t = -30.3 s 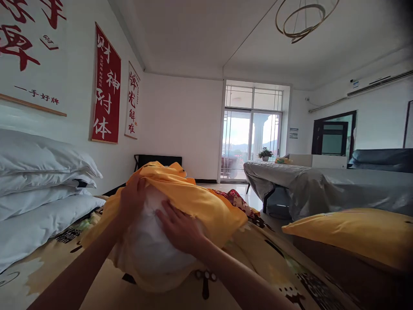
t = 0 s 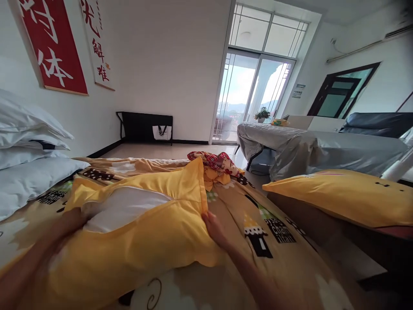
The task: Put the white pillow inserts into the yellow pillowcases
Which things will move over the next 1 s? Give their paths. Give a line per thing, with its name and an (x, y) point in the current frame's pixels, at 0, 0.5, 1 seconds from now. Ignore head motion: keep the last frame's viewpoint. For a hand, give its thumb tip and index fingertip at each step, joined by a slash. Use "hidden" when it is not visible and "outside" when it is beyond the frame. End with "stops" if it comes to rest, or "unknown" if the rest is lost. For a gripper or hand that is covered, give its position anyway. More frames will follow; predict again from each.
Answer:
yellow pillowcase: (139, 237) (145, 245) (149, 230)
white pillow insert: (124, 209) (132, 218) (120, 213)
right hand: (203, 213)/(203, 221) (223, 229)/(222, 231) (181, 194)/(187, 196)

